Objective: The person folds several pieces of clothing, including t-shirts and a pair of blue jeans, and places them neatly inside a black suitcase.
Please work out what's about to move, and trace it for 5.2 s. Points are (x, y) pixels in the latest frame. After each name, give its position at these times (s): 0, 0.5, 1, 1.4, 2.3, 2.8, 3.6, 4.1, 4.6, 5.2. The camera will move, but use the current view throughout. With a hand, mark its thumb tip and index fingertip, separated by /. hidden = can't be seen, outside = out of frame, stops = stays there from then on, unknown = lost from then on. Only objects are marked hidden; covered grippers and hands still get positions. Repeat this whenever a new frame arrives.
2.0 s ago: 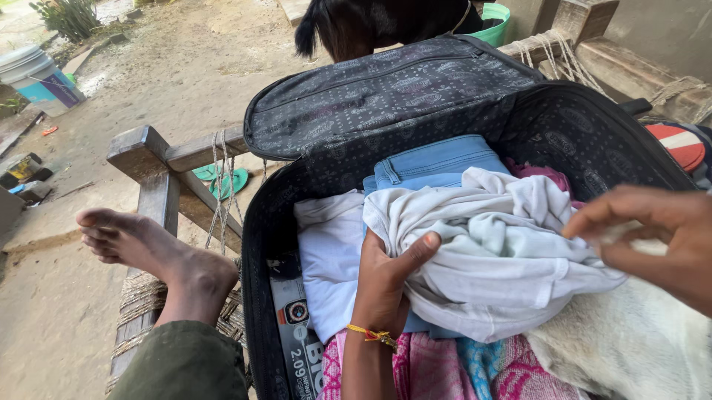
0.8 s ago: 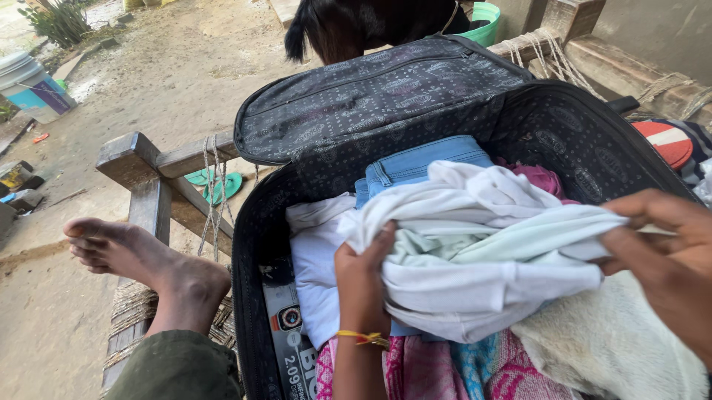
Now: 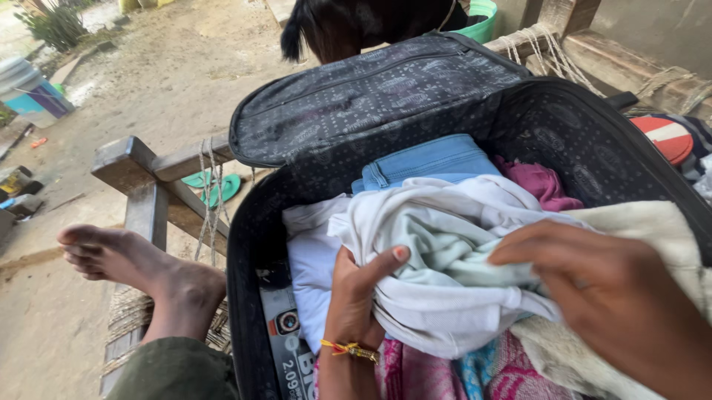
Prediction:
pale mint and white t-shirt: (451, 260) (456, 262) (500, 258) (491, 271) (474, 277) (490, 270) (498, 259) (504, 269) stops
left hand: (403, 251)/(397, 210) (410, 260)/(405, 217) (377, 224)/(382, 219) (316, 225)/(339, 261) (314, 232)/(316, 244) (456, 299)/(450, 272) (382, 253)/(381, 233) (468, 269)/(465, 228) (427, 238)/(418, 232) (398, 233)/(389, 218)
right hand: (532, 271)/(499, 258) (507, 278)/(504, 258) (616, 215)/(585, 223) (588, 233)/(566, 225) (629, 237)/(577, 231) (590, 249)/(567, 236) (631, 224)/(597, 216) (619, 238)/(583, 234) (588, 273)/(574, 263) (632, 239)/(598, 223)

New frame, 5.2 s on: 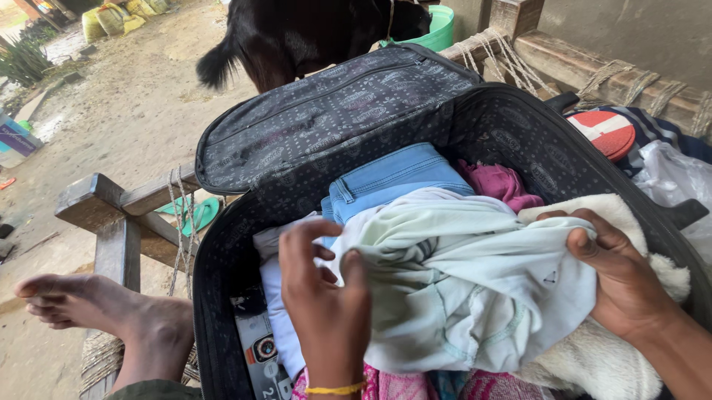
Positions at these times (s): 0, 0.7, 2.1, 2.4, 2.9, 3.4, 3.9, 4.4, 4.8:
left hand: (354, 254)/(343, 240) (401, 258)/(393, 244) (402, 241)/(400, 242) (432, 264)/(419, 260) (348, 245)/(322, 253) (337, 259)/(339, 256) (333, 261)/(338, 256) (412, 292)/(388, 260) (294, 265)/(298, 267)
right hand: (577, 235)/(549, 222) (573, 240)/(544, 225) (570, 228)/(554, 218) (574, 226)/(557, 215) (567, 227)/(545, 219) (561, 233)/(537, 226) (561, 235)/(534, 229) (560, 229)/(538, 224) (605, 209)/(585, 209)

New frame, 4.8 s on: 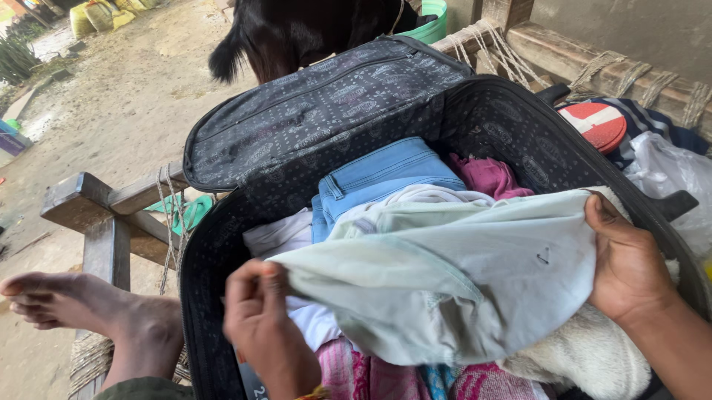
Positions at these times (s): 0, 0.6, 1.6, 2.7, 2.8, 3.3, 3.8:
pale mint and white t-shirt: (445, 273) (461, 277) (461, 281) (456, 280) (454, 281) (430, 272) (441, 280)
left hand: (280, 262)/(284, 263) (387, 373)/(422, 361) (354, 259)/(372, 299) (397, 269)/(402, 259) (407, 272)/(397, 255) (446, 283)/(410, 256) (414, 280)/(409, 266)
right hand: (598, 201)/(577, 201) (591, 203)/(572, 201) (586, 211)/(552, 210) (573, 247)/(529, 232) (570, 253)/(525, 232) (496, 332)/(470, 303) (514, 267)/(487, 262)

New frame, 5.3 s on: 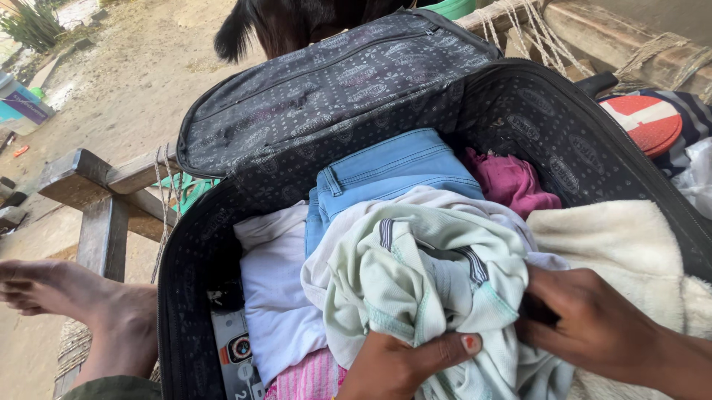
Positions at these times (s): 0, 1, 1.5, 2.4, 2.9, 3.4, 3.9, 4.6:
pale mint and white t-shirt: (432, 284) (425, 282) (432, 284) (431, 286) (433, 284) (449, 281) (481, 281) (469, 283)
left hand: (474, 346)/(469, 288) (474, 358)/(451, 267) (485, 346)/(462, 263) (480, 338)/(460, 274) (493, 333)/(470, 264) (458, 327)/(432, 271) (522, 344)/(459, 249) (491, 329)/(436, 263)
right hand: (517, 326)/(493, 277) (513, 348)/(495, 246) (542, 308)/(518, 257) (547, 278)/(512, 266) (528, 339)/(502, 276) (554, 259)/(525, 231) (585, 246)/(554, 223) (557, 278)/(529, 246)

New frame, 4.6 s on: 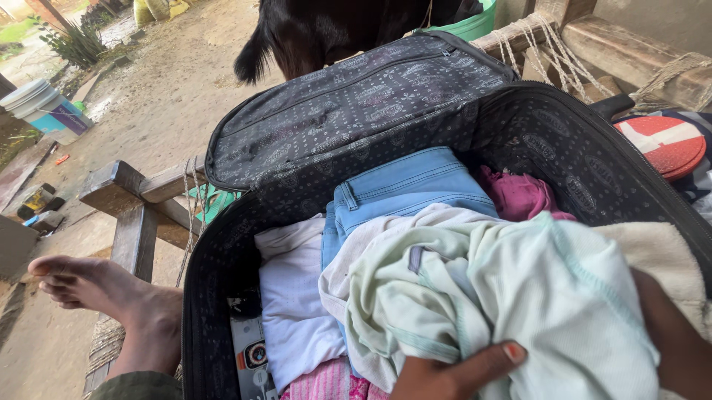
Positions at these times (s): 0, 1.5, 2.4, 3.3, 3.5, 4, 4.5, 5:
pale mint and white t-shirt: (489, 302) (488, 315) (485, 318) (426, 159) (413, 118) (414, 155) (423, 255) (400, 168)
left hand: (511, 352)/(455, 280) (316, 344)/(284, 287) (371, 352)/(334, 309) (193, 120)/(195, 91) (158, 30)/(166, 15) (211, 79)/(236, 69) (376, 292)/(338, 244) (319, 154)/(275, 91)
right hand: (583, 301)/(552, 267) (633, 228)/(606, 204) (599, 225)/(595, 212) (583, 96)/(564, 58) (580, 107)/(565, 67) (591, 74)/(584, 20) (509, 243)/(437, 185) (432, 93)/(419, 63)

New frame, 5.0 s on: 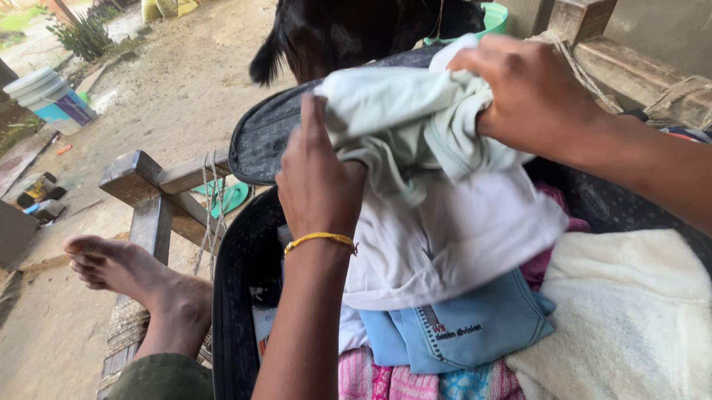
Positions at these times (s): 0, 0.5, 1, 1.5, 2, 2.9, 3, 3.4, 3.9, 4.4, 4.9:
pale mint and white t-shirt: (428, 172) (437, 200) (437, 235) (437, 238) (434, 245) (432, 241) (437, 244) (449, 235) (459, 244) (453, 241) (460, 263)
left hand: (351, 156)/(314, 94) (304, 276)/(314, 236) (305, 324)/(279, 321) (292, 326)/(272, 302) (310, 336)/(257, 299) (335, 328)/(284, 274) (343, 324)/(306, 269) (446, 369)/(435, 286) (507, 334)/(454, 265) (489, 316)/(464, 273) (389, 295)/(361, 303)
right hand: (463, 103)/(452, 74) (555, 201)/(545, 164) (590, 323)/(553, 285) (608, 299)/(589, 290) (595, 305)/(561, 287) (592, 248)/(570, 248) (592, 255)/(577, 252) (550, 370)/(520, 346) (568, 296)/(554, 253) (572, 359)/(546, 368) (579, 288)/(566, 269)

